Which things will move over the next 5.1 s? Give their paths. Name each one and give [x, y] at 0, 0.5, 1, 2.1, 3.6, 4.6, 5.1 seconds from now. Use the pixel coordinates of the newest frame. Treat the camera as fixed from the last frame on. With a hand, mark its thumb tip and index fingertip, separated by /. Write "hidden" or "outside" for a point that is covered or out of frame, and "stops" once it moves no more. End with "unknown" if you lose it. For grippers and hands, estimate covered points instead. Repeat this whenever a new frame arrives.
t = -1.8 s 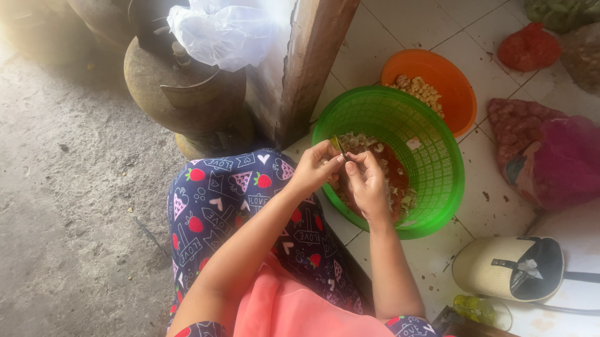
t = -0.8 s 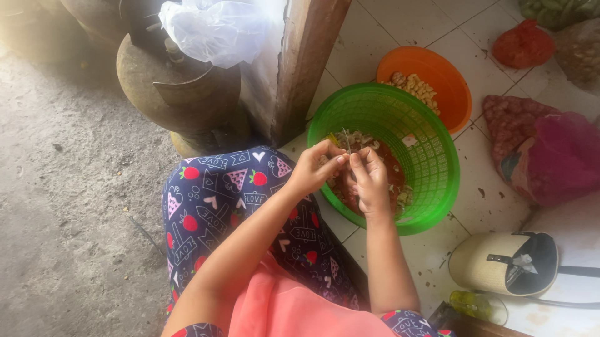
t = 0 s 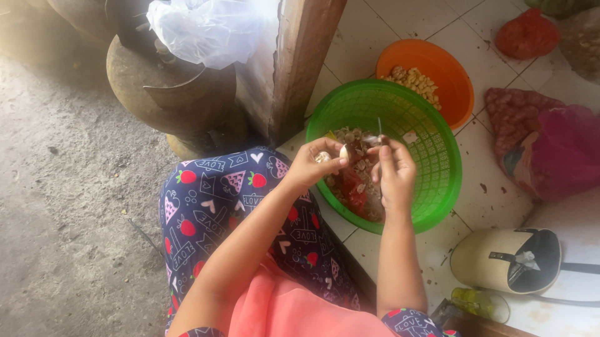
small paring knife: [382, 145] [353, 155] [345, 155] [352, 163] [456, 104] [357, 154] [354, 161]
partial garlic bulb: [323, 157] [320, 154] [318, 153] [319, 153] [331, 165] [339, 144] [337, 149]
left hand: [346, 161]/[344, 150] [343, 157]/[340, 147] [341, 156]/[336, 150] [341, 155]/[341, 148] [348, 157]/[348, 162] [332, 146]/[339, 132] [330, 153]/[332, 144]
right hand: [383, 146]/[380, 145] [359, 158]/[356, 149] [345, 162]/[342, 148] [359, 163]/[350, 152] [435, 93]/[442, 83] [341, 153]/[344, 139] [330, 162]/[339, 142]

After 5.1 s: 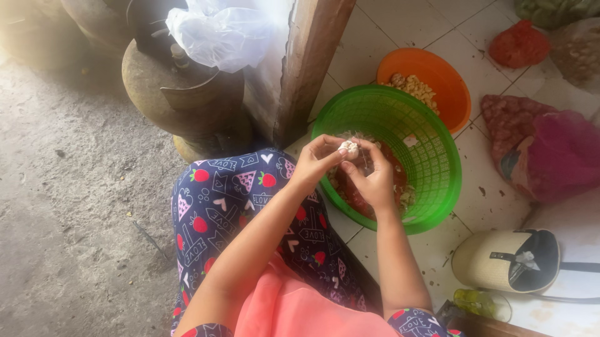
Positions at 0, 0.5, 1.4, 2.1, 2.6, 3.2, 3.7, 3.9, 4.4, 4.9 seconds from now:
small paring knife: [365, 161] [358, 158] [374, 156] [362, 156] [336, 146] [337, 150] [336, 150] [335, 150] [372, 140] [351, 156]
partial garlic bulb: [348, 150] [347, 154] [331, 140] [315, 131] [325, 140] [324, 139] [325, 142] [323, 142] [323, 152] [326, 144]
left hand: [341, 154]/[343, 146] [341, 154]/[348, 144] [323, 142]/[324, 123] [309, 132]/[314, 119] [319, 136]/[327, 124] [326, 142]/[329, 135] [329, 143]/[332, 134] [329, 143]/[333, 133] [324, 143]/[334, 126] [330, 146]/[333, 145]
right hand: [342, 162]/[351, 143] [341, 159]/[348, 144] [366, 151]/[359, 144] [350, 146]/[353, 134] [321, 150]/[329, 131] [330, 150]/[326, 135] [333, 153]/[329, 138] [331, 152]/[328, 138] [359, 134]/[351, 127] [333, 149]/[333, 140]

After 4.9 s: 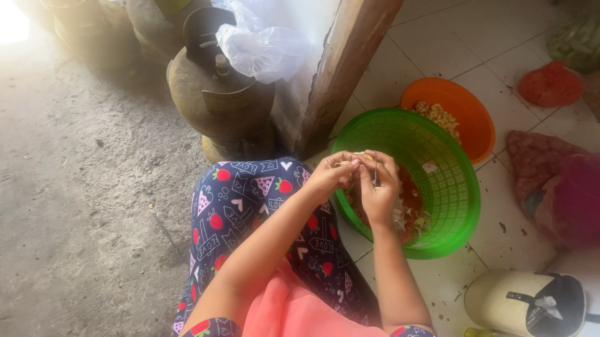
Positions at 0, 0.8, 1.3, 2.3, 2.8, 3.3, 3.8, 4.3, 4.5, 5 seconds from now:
small paring knife: [376, 174] [392, 179] [387, 178] [379, 176] [381, 176] [390, 187] [404, 181] [407, 172] [396, 171] [376, 176]
partial garlic bulb: [351, 161] [352, 171] [355, 170] [356, 173] [357, 172] [360, 171] [361, 178] [358, 173] [356, 171] [352, 172]
garlic clove: hidden [365, 165] [372, 171] [371, 173] [375, 173] [377, 176] [379, 182] [376, 172] [374, 169] [369, 170]
left hand: [355, 163]/[357, 162] [365, 172]/[366, 168] [368, 171]/[364, 172] [368, 175]/[365, 175] [371, 174]/[371, 173] [371, 172]/[380, 168] [379, 186]/[383, 179] [377, 180]/[381, 165] [374, 179]/[379, 163] [371, 179]/[374, 165]
right hand: [359, 166]/[359, 157] [372, 172]/[375, 171] [391, 182]/[389, 163] [378, 182]/[377, 175] [382, 180]/[382, 178] [398, 186]/[391, 183] [410, 177]/[406, 179] [409, 177]/[410, 163] [398, 179]/[402, 163] [376, 184]/[373, 173]

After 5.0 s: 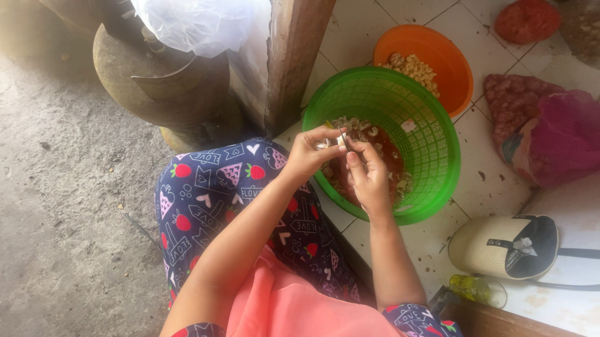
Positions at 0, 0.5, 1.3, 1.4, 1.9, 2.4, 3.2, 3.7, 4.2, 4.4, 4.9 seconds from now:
small paring knife: [348, 146] [353, 146] [354, 156] [356, 156] [361, 157] [388, 152] [370, 147] [379, 142] [376, 156] [393, 138] [420, 109]
garlic clove: [341, 140] [343, 137] [341, 140] [341, 141] [347, 143] [338, 132] [350, 140] [341, 132] [356, 144] [373, 133] hidden
left hand: [344, 149]/[346, 134] [341, 144]/[348, 130] [343, 148]/[343, 136] [343, 147]/[343, 136] [344, 144]/[348, 141] [338, 138]/[343, 125] [351, 147]/[348, 139] [339, 129]/[348, 124] [351, 144]/[351, 141] [344, 138]/[348, 136] [327, 124]/[342, 126]
right hand: [349, 155]/[345, 143] [358, 149]/[352, 141] [360, 153]/[353, 144] [361, 153]/[354, 144] [367, 153]/[359, 144] [391, 148]/[386, 138] [373, 149]/[368, 139] [379, 151]/[384, 131] [354, 151]/[358, 146] [370, 133]/[375, 134] [396, 108]/[399, 109]

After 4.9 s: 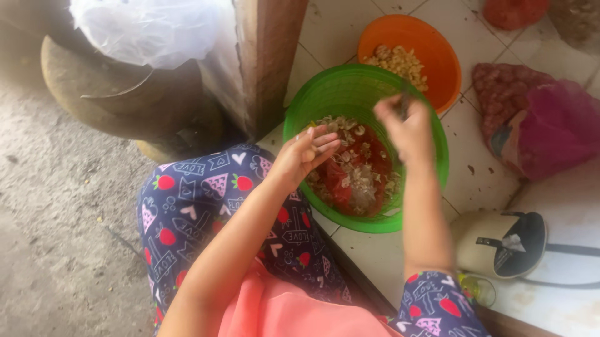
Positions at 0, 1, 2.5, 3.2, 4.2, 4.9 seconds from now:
small paring knife: [404, 108] [356, 149] [335, 147] [335, 155] [344, 143] [334, 151]
left hand: [309, 127]/[325, 127] [334, 162]/[335, 138] [326, 149]/[325, 143] [329, 154]/[328, 148] [329, 149]/[331, 138] [329, 149]/[324, 143]
right hand: [379, 107]/[383, 108] [339, 145]/[342, 139] [334, 150]/[336, 151] [341, 161]/[339, 161] [352, 155]/[350, 143] [336, 160]/[332, 149]

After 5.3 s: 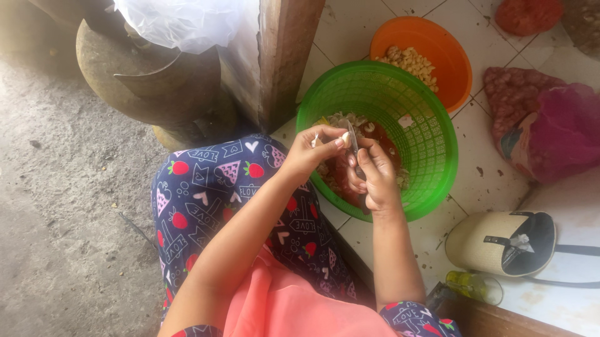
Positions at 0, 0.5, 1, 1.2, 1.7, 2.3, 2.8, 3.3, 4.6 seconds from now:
small paring knife: [356, 151] [352, 149] [352, 147] [355, 150] [359, 153] [362, 158] [378, 147] [388, 145] [362, 147]
left hand: [340, 142]/[344, 134] [344, 144]/[346, 135] [348, 150]/[339, 141] [344, 146]/[341, 139] [346, 147]/[347, 144] [344, 145]/[349, 142] [340, 140]/[347, 133] [342, 145]/[341, 151] [333, 139]/[341, 130]
right hand: [362, 150]/[353, 141] [357, 152]/[350, 141] [356, 154]/[349, 143] [361, 154]/[353, 143] [364, 155]/[356, 140] [371, 155]/[362, 144] [386, 147]/[377, 139] [361, 150]/[365, 139] [343, 144]/[342, 136]

